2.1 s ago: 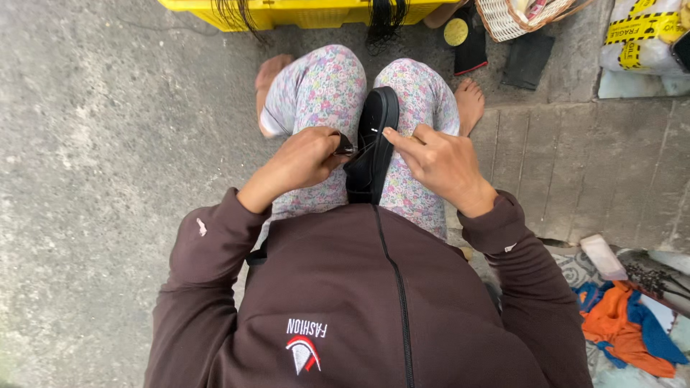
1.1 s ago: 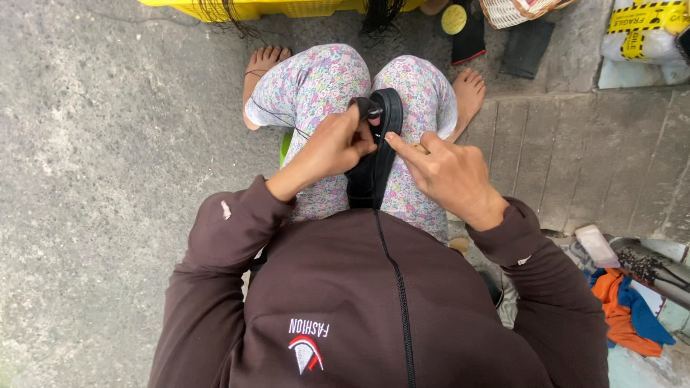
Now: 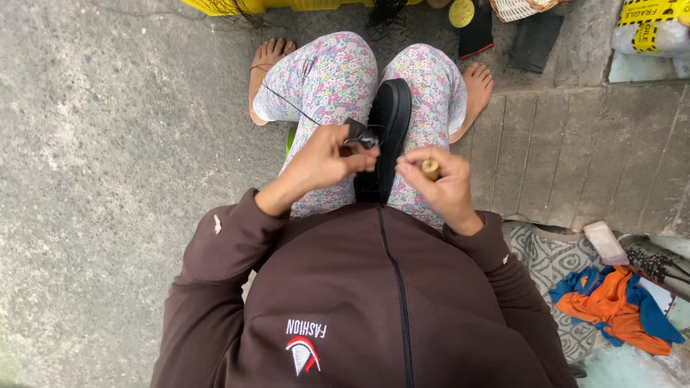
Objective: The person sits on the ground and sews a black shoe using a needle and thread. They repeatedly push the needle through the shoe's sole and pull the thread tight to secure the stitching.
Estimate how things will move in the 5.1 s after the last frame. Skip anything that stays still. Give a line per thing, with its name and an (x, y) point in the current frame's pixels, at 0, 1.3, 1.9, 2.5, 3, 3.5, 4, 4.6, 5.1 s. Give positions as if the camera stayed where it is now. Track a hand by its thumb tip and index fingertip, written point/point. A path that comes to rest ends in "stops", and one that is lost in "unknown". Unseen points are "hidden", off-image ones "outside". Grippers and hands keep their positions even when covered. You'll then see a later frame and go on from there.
wooden-handled stitching awl: (429, 166) hidden (434, 135) (431, 131) (500, 158) (428, 145) (435, 145) (425, 133) (426, 134)
long black thread: (313, 120) (399, 131) (384, 114) (381, 123) (320, 101) (329, 112) (331, 112) (331, 112) (296, 110)
left hand: (378, 163)/(376, 159) (375, 136)/(378, 127) (352, 90)/(351, 93) (383, 12)/(385, 7) outside (357, 82)/(347, 73) (407, 117)/(371, 88) (402, 115)/(366, 98) (381, 146)/(389, 143)

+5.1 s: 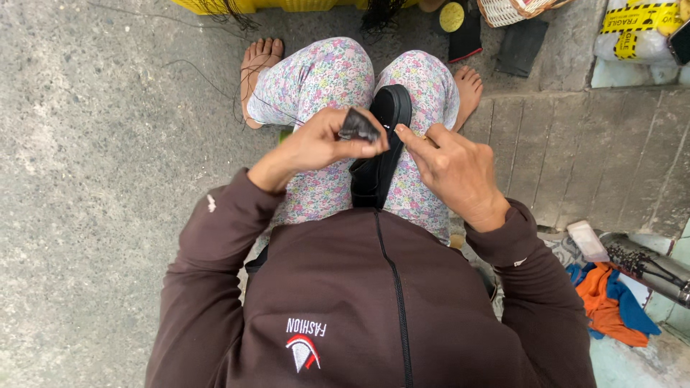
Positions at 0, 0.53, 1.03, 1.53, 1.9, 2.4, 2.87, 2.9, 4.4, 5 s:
wooden-handled stitching awl: (424, 140) (423, 140) (433, 146) (451, 163) (407, 183) (453, 164) hidden hidden (444, 139) (469, 158)
long black thread: (296, 119) (302, 122) (306, 119) (328, 112) (321, 110) (324, 111) (381, 123) (380, 124) (376, 118) (329, 116)
left hand: (381, 154)/(389, 151) (378, 162)/(384, 160) (384, 149)/(382, 125) (367, 147)/(362, 145) (395, 156)/(378, 163) (370, 141)/(362, 144) (370, 120)/(376, 112) (371, 124)/(379, 117) (394, 76)/(399, 76) (164, 69)/(147, 66)
right hand: (414, 150)/(400, 139) (415, 149)/(400, 138) (427, 158)/(407, 141) (427, 175)/(429, 149) (386, 185)/(384, 178) (441, 158)/(428, 152) unknown

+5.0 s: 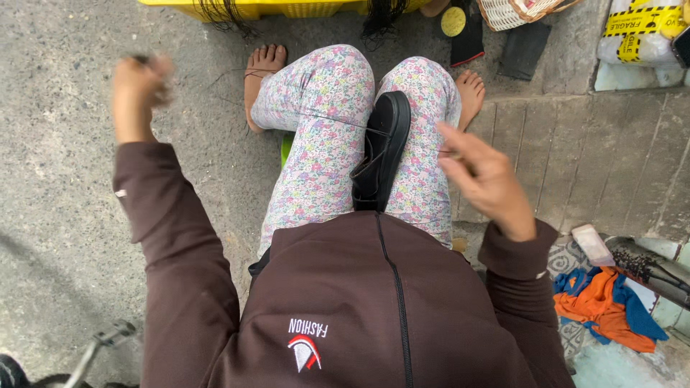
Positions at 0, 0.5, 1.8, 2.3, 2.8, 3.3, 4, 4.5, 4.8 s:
black slide sandal: (381, 151) (378, 152) (425, 171) (471, 207) (393, 160) stops
wooden-handled stitching awl: (466, 162) (430, 146) (471, 171) (517, 212) (436, 149) (430, 147) (486, 164) (432, 172) (421, 173)
long black thread: (329, 120) (341, 126) (384, 136) (432, 124) (304, 105) (306, 134) (327, 131) stops
left hand: (165, 76)/(149, 74) (386, 122)/(383, 102) (385, 85)/(390, 71) (482, 179)/(468, 169) (386, 147)/(366, 146) (389, 156)/(395, 151) (395, 135)/(393, 121) (392, 162)/(383, 165) (388, 155)/(384, 162)
right hand: (444, 166)/(437, 132) (423, 159)/(405, 135) (470, 179)/(453, 157) (505, 221)/(517, 196) (433, 156)/(422, 149) (425, 154)/(414, 148) (488, 180)/(455, 153) (402, 170)/(403, 166) (412, 177)/(404, 167)

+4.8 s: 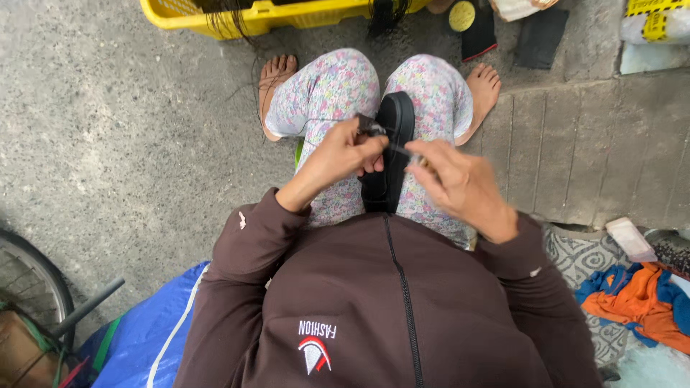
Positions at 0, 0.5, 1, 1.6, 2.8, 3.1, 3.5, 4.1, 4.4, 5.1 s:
wooden-handled stitching awl: (423, 162) (555, 94) (494, 111) (436, 128) (509, 156) (556, 131) (438, 142) (446, 138) (443, 132) (431, 131)
long black thread: (329, 121) (399, 130) (389, 126) (393, 118) (318, 112) (321, 122) (349, 122) (347, 123) (347, 123) (297, 116)
left hand: (389, 146)/(386, 153) (375, 143)/(364, 146) (351, 124)/(346, 127) (377, 128)/(383, 124) (191, 42)/(205, 44) (117, 35)/(120, 47) (362, 111)/(362, 84) (409, 120)/(384, 97) (414, 119)/(374, 91) (381, 152)/(377, 150)
right hand: (413, 166)/(406, 156) (571, 92)/(548, 84) (612, 125)/(611, 92) (414, 136)/(415, 133) (500, 169)/(477, 137) (542, 136)/(532, 101) (438, 151)/(417, 130) (438, 149)/(416, 129) (437, 140)/(415, 127) (426, 140)/(412, 131)

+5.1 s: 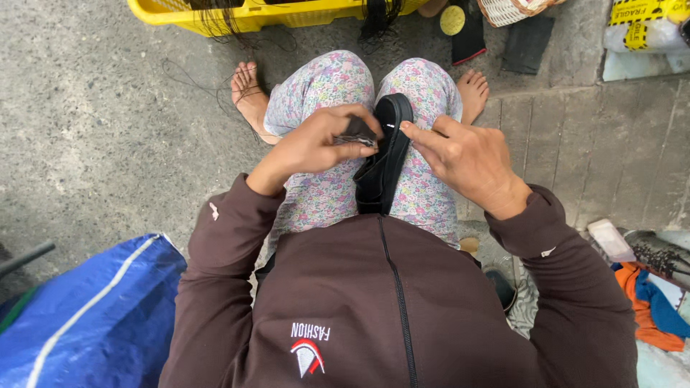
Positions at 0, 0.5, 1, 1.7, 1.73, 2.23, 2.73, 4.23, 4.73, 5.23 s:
black slide sandal: (384, 154) (384, 154) (389, 155) (385, 155) (385, 155) (385, 155) (385, 155) (388, 158) (399, 166) (378, 178)
wooden-handled stitching awl: (425, 136) (431, 137) (445, 144) (430, 168) (424, 177) (416, 156) hidden (419, 116) (459, 144) (411, 155)
long black thread: (291, 119) (297, 108) (303, 117) (325, 115) (325, 116) (321, 114) (378, 123) (382, 111) (365, 143) (353, 154)
left hand: (375, 156)/(372, 154) (381, 160)/(383, 138) (391, 147)/(391, 116) (390, 156)/(376, 158) (396, 153)/(380, 161) (376, 145)/(376, 145) (355, 122)/(359, 121) (343, 59)/(344, 61) (348, 159)/(356, 153) (331, 144)/(342, 143)
right hand: (420, 145)/(406, 135) (424, 146)/(410, 138) (440, 151)/(417, 138) (400, 169)/(400, 165) (394, 176)/(392, 172) (410, 165)/(412, 160) (647, 61)/(656, 22) (395, 131)/(404, 104) (441, 147)/(448, 122) (398, 165)/(401, 144)

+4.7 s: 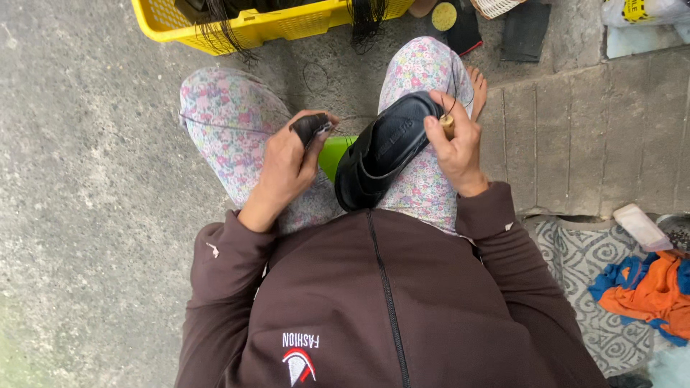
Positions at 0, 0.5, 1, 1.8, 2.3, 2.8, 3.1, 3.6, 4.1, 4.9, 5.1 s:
black slide sandal: (388, 149) (367, 161) (383, 151) (383, 151) (379, 148) stops
wooden-handled stitching awl: (446, 122) (399, 137) (450, 134) (444, 144) (423, 154) (421, 154) (418, 150) (412, 149) (413, 148) (434, 157) (413, 171)
long black thread: (345, 121) (333, 130) (328, 145) (317, 143) (333, 157) (333, 157) (333, 157) (300, 139) (304, 142) (322, 136) (321, 136)
left hand: (327, 135)/(334, 127) (306, 118)/(318, 117) (294, 215)/(290, 211) (162, 105)/(148, 90) (383, 134)/(363, 128) (392, 135)/(354, 113) (392, 133)/(353, 106) (359, 161)/(348, 163) (374, 153)/(373, 148) (357, 171)/(355, 166) (387, 159)/(376, 176)
right hand: (429, 126)/(434, 102) (387, 148)/(388, 127) (433, 156)/(428, 130) (438, 151)/(427, 133) (420, 162)/(399, 145) (423, 173)/(397, 144) (418, 158)/(394, 144) (406, 157)/(395, 147) (406, 157)/(396, 148) (406, 166)/(410, 153) (391, 175)/(390, 168)

